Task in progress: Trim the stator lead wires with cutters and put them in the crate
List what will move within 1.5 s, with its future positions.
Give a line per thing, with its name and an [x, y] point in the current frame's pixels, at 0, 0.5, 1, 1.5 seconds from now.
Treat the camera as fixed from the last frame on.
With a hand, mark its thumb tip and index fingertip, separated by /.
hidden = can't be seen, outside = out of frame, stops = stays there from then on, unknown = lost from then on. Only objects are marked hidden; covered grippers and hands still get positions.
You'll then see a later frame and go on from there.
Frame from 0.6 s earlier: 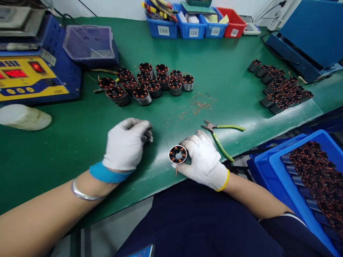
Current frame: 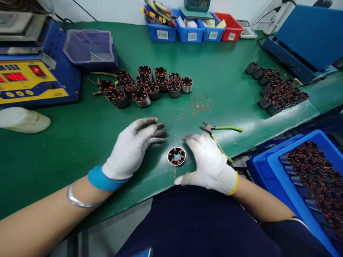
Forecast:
green-handled cutters: [213, 131] [216, 130] [204, 134] [198, 133]
left hand: [161, 125]/[158, 119] [179, 143]/[174, 128] stops
right hand: [178, 179]/[187, 138] [227, 148]/[225, 128] [217, 138]/[204, 121] [215, 136]/[200, 120]

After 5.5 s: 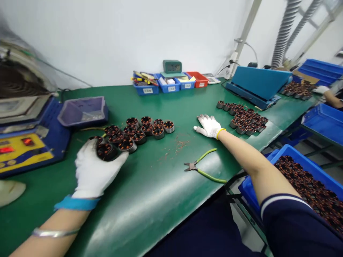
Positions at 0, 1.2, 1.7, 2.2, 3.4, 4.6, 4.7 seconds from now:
green-handled cutters: [198, 166] [202, 152] [205, 150] stops
copper-wound metal stator: [107, 151] [162, 195] [159, 193] [158, 195] [156, 197] stops
left hand: [131, 153]/[105, 137] [164, 201]/[151, 164] [169, 195]/[160, 164] [167, 197]/[157, 162] [163, 202]/[167, 169] [163, 201]/[166, 193] [164, 202]/[168, 194]
right hand: [196, 128]/[199, 117] [191, 183]/[188, 167] [177, 180]/[178, 181] [173, 176]/[172, 177] [181, 182]/[183, 187] [178, 193]/[175, 190] [188, 187]/[185, 187]

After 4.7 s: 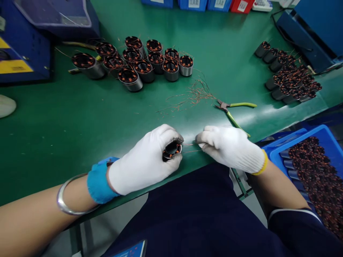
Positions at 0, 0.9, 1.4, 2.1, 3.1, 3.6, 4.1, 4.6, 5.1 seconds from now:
copper-wound metal stator: [172, 149] [171, 151] [173, 153] [177, 154] [185, 161] [185, 156] [187, 159] [177, 169] [172, 158]
left hand: [177, 153]/[181, 146] [178, 156]/[181, 147] [175, 156]/[183, 151] [179, 154]/[182, 154] [174, 184]/[183, 176] [183, 170]/[193, 152] unknown
right hand: [203, 144]/[199, 143] [187, 152]/[193, 158] [193, 155]/[204, 161] [183, 161]/[190, 160] [198, 164]/[194, 167] [201, 167]/[199, 171] [202, 164]/[200, 168] [195, 165]/[195, 172] [200, 152]/[198, 154]

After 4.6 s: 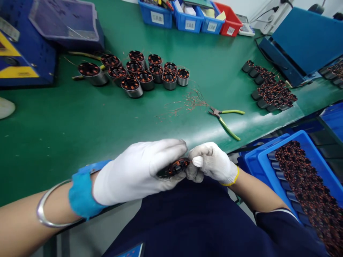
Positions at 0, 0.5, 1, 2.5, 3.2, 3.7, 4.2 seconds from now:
green-handled cutters: [220, 116] [220, 116] [221, 116] [193, 141] [188, 139] [197, 134] [196, 129]
copper-wound metal stator: [176, 166] [171, 157] [162, 138] [160, 132] [161, 132] [167, 142] [174, 145]
left hand: [179, 170]/[187, 152] [178, 166]/[182, 151] [171, 143]/[173, 128] [171, 130]/[172, 132] [172, 131]/[173, 129] [171, 146]/[172, 130] [173, 150]/[177, 135]
right hand: [192, 162]/[192, 170] [197, 151]/[194, 154] [226, 135]/[229, 107] [203, 161]/[190, 150] [194, 155]/[186, 147] [181, 152]/[183, 114] [182, 155]/[173, 125]

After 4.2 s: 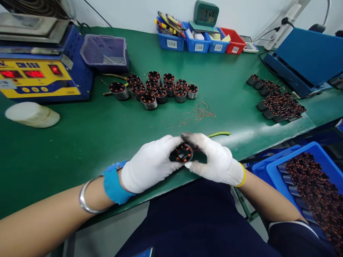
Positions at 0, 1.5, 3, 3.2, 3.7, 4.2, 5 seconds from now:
green-handled cutters: [208, 138] [208, 138] [208, 138] [208, 138] [208, 138] [208, 138] [209, 145]
copper-wound metal stator: [183, 153] [201, 152] [185, 155] [186, 152] [177, 155] stops
left hand: [182, 157]/[186, 144] [169, 135]/[162, 147] [134, 109]/[153, 110] [190, 149]/[186, 141] [183, 154]/[179, 134] [153, 116]/[153, 119] [178, 145]/[174, 128]
right hand: [190, 163]/[183, 134] [195, 165]/[201, 139] [174, 165]/[189, 148] [176, 163]/[190, 145] [171, 168]/[183, 149] [168, 168]/[181, 153] [222, 150]/[221, 144]

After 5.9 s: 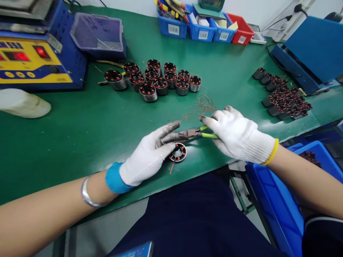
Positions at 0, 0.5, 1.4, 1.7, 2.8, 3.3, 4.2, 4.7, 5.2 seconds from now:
green-handled cutters: [200, 133] [196, 132] [191, 128] [191, 128] [234, 118] stops
copper-wound metal stator: [178, 152] [177, 153] [177, 153] [178, 152] [176, 153] [277, 107] hidden hidden hidden
copper-wound metal stator: [148, 92] [148, 92] [148, 92] [148, 92] [148, 92] [148, 92] [148, 92] [177, 144] [176, 138]
right hand: [215, 138]/[203, 119] [212, 135]/[203, 122] [206, 133]/[196, 117] [205, 131]/[199, 117] [178, 169]/[175, 156] [267, 107]/[272, 105] [192, 168]/[196, 139] [183, 138]/[183, 136] [177, 133]/[180, 133]

